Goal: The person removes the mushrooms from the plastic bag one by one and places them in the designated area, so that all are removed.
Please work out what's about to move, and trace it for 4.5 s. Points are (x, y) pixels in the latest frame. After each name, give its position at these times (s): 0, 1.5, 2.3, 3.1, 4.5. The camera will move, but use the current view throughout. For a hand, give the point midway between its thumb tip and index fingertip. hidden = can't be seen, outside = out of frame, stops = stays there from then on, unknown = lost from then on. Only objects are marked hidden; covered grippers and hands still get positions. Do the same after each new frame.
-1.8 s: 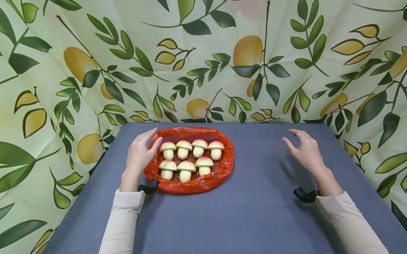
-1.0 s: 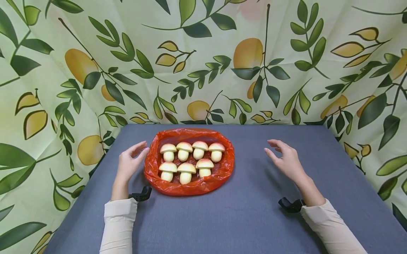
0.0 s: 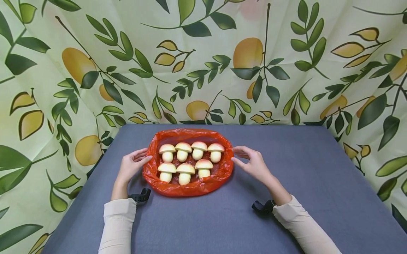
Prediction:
red-capped cream mushroom: (203, 167) (203, 167) (204, 168) (203, 164) (224, 152)
right hand: (235, 156) (202, 163) (201, 165) (202, 161) (224, 148)

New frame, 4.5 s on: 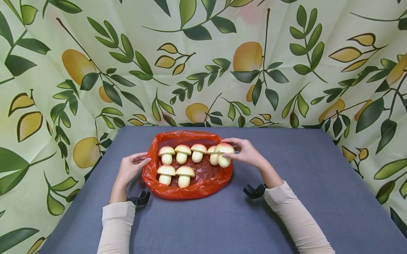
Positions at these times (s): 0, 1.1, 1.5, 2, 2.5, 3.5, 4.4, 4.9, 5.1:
red-capped cream mushroom: (224, 154) (240, 150) stops
right hand: (224, 150) (241, 146) (244, 145) (246, 146) (246, 146) (245, 148) (249, 141) (241, 145) (235, 150)

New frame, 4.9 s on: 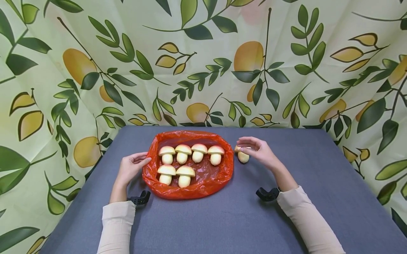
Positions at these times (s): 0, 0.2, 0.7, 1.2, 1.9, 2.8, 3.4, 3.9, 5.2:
red-capped cream mushroom: (185, 175) (185, 175) (185, 175) (185, 175) (185, 175) (185, 176) (189, 173) (194, 172) (212, 166)
right hand: (242, 145) (236, 150) (222, 163) (209, 169) (194, 170) (185, 173) (190, 169) (195, 167) (214, 162)

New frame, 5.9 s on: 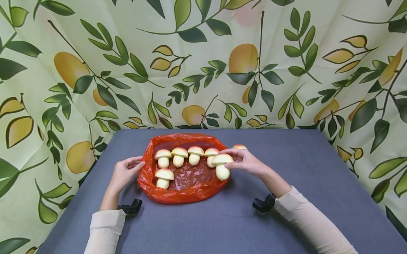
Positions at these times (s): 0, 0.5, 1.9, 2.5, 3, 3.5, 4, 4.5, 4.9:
red-capped cream mushroom: (223, 165) (231, 161) (251, 153) (256, 153) stops
right hand: (223, 161) (233, 157) (253, 149) (259, 148) stops

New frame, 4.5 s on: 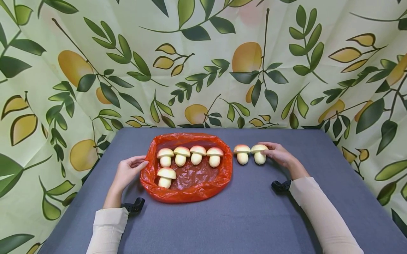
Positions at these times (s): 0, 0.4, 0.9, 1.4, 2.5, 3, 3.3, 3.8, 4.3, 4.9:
right hand: (263, 148) (263, 149) (263, 148) (268, 143) (255, 145) (243, 151) (236, 155) (228, 161) (216, 168) (201, 171)

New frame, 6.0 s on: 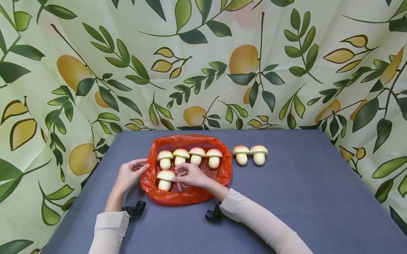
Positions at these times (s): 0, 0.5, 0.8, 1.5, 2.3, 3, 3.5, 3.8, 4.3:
red-capped cream mushroom: (165, 179) (165, 179) (165, 180) (165, 179) (168, 177) (172, 178) (181, 180) (185, 178) (193, 175)
right hand: (174, 177) (170, 178) (168, 177) (165, 178) (168, 175) (173, 175) (181, 177) (186, 175) (194, 172)

